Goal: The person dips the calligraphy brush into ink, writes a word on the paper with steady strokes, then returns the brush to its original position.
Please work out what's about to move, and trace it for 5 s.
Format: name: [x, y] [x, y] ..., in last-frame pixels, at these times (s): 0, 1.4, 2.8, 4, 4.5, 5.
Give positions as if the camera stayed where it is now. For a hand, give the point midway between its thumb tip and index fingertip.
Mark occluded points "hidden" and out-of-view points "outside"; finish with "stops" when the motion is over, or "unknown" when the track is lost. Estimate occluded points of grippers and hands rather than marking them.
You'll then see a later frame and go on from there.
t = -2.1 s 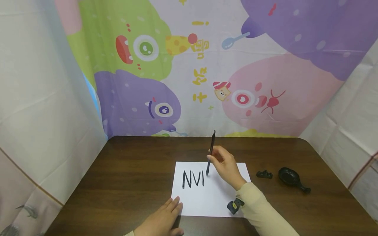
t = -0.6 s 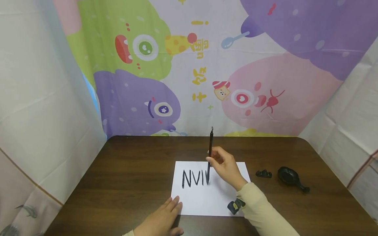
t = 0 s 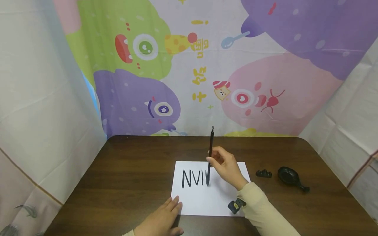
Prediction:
black calligraphy brush: [210, 155] [214, 151] [212, 154] [207, 156] [216, 149] [223, 148]
right hand: [205, 155] [209, 150] [207, 153] [203, 155] [211, 149] [217, 149]

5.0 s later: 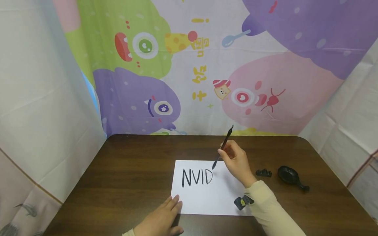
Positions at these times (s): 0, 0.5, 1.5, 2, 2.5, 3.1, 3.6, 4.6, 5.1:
black calligraphy brush: [223, 147] [224, 150] [222, 152] [221, 154] [222, 155] [220, 156] [224, 153] [229, 149] [228, 151]

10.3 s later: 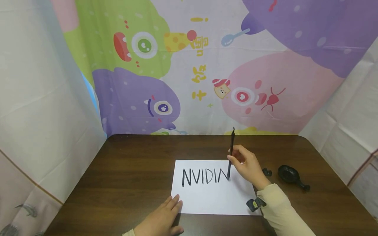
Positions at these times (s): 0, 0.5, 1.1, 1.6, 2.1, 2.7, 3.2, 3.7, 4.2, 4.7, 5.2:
black calligraphy brush: [231, 153] [231, 155] [235, 150] [232, 151] [232, 152] [232, 152] [233, 152] [235, 149] [240, 148] [251, 145] [263, 141]
right hand: [225, 153] [225, 154] [228, 150] [226, 151] [225, 152] [225, 152] [226, 152] [228, 148] [234, 144] [245, 141] [257, 137]

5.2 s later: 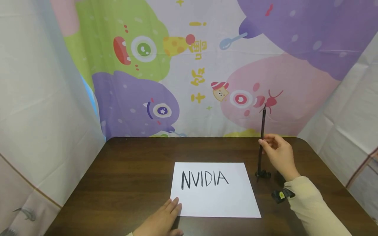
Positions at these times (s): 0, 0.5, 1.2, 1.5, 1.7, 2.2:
black calligraphy brush: [262, 143] [264, 145] [261, 153] [260, 156] [260, 158] hidden
right hand: [256, 139] [259, 138] [255, 145] [254, 148] [254, 149] unknown

